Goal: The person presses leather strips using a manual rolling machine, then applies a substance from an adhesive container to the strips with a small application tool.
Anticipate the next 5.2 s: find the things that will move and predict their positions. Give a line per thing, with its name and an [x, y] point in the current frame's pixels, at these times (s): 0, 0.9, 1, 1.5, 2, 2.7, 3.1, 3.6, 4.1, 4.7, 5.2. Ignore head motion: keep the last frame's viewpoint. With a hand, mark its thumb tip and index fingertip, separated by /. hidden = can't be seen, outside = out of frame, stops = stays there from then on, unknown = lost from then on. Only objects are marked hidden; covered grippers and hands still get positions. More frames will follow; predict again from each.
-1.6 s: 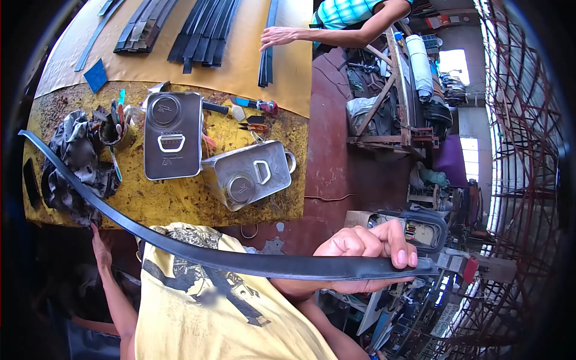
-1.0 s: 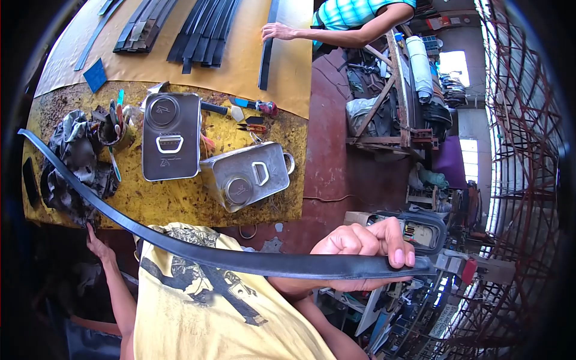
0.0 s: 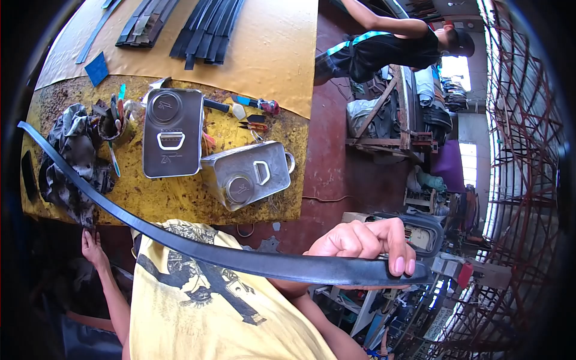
long black leather strip: [214, 256] [198, 267] [211, 275] [187, 292] [172, 275] [150, 275] [143, 278] [143, 277] [148, 279] [135, 279] [138, 275]
thin applicator stick: hidden hidden hidden hidden hidden hidden hidden [271, 213] [283, 244] [239, 193] [236, 193]
left hand: [85, 232]/[86, 226] [123, 210]/[94, 180] [222, 235]/[235, 196] [327, 269]/[308, 287] [168, 79]/[192, 147] [84, 89]/[116, 136] [83, 93]/[116, 141] [108, 86]/[141, 131] [138, 90]/[170, 141] [148, 115]/[180, 156] [149, 118]/[179, 160]
right hand: [406, 283]/[413, 270] [395, 288]/[401, 270] [397, 291]/[398, 273] [385, 296]/[382, 275] [321, 199]/[318, 193] [253, 212]/[254, 207] [249, 216]/[250, 218] [285, 223]/[280, 217] [317, 267]/[324, 261] [289, 249]/[295, 231] [287, 247]/[296, 230]

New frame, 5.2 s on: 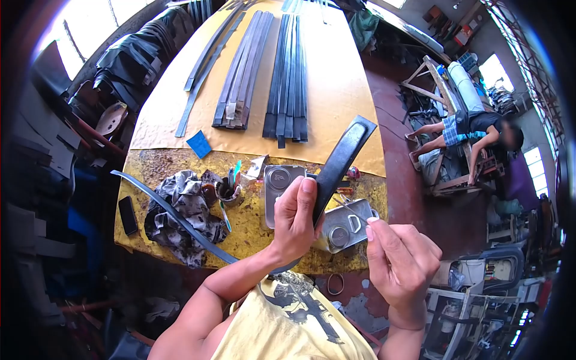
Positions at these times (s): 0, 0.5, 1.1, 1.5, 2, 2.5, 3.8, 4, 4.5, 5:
thin applicator stick: [352, 211] [350, 209] [352, 211] [353, 204] [340, 210] [337, 210] [421, 210] [414, 211] [401, 213] [390, 216]
left hand: [306, 183]/[317, 204] [305, 183]/[316, 205] [308, 186]/[317, 208] [304, 184]/[319, 202] [297, 180]/[313, 197] [296, 178]/[312, 194] [303, 176]/[316, 198] [308, 171]/[321, 197] [321, 174]/[328, 205] [328, 183]/[330, 214]
right hand: [374, 235]/[377, 220] [374, 234]/[375, 219] [374, 233]/[376, 219] [381, 228]/[380, 215] [357, 238]/[358, 220] [361, 234]/[360, 221] [444, 216]/[449, 210] [453, 217]/[449, 213] [417, 223]/[417, 218] [402, 227]/[401, 220]

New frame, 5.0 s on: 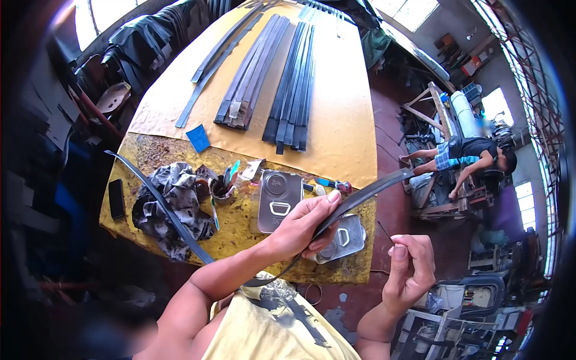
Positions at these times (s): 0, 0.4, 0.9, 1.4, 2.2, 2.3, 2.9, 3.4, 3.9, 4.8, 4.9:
long black leather strip: [275, 278] [277, 275] [283, 280] [282, 283] [284, 278] [286, 279] [293, 282] [330, 288] [326, 309] [291, 314] [285, 312]
thin applicator stick: [386, 233] [393, 228] [401, 222] [399, 251] [397, 268] [390, 273] [361, 293] [461, 288] [452, 303] outside outside
left hand: [330, 195]/[329, 225] [340, 200]/[340, 227] [348, 207]/[345, 233] [347, 205]/[344, 231] [341, 195]/[335, 226] [345, 197]/[337, 228] [361, 208]/[353, 240] [397, 255]/[378, 270] [389, 282]/[379, 286] outside/[338, 357] outside/[333, 358]
right hand: [397, 244]/[396, 238] [412, 254]/[415, 242] [340, 241]/[385, 216] [407, 216]/[426, 212] [387, 260]/[386, 269] [367, 265]/[374, 280] [352, 286]/[356, 296] [455, 296]/[451, 259] [436, 286]/[460, 273] outside outside

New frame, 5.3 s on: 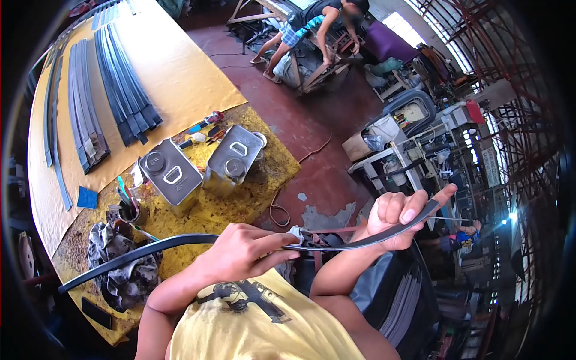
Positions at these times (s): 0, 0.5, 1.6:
long black leather strip: [214, 239] [216, 239] [316, 216]
thin applicator stick: [446, 219] [447, 223] [434, 169]
left hand: [291, 258]/[293, 242] [295, 254]/[297, 236] [140, 266]/[139, 276]
right hand: [413, 225]/[453, 181] [416, 222]/[452, 185] [416, 158]/[423, 156]

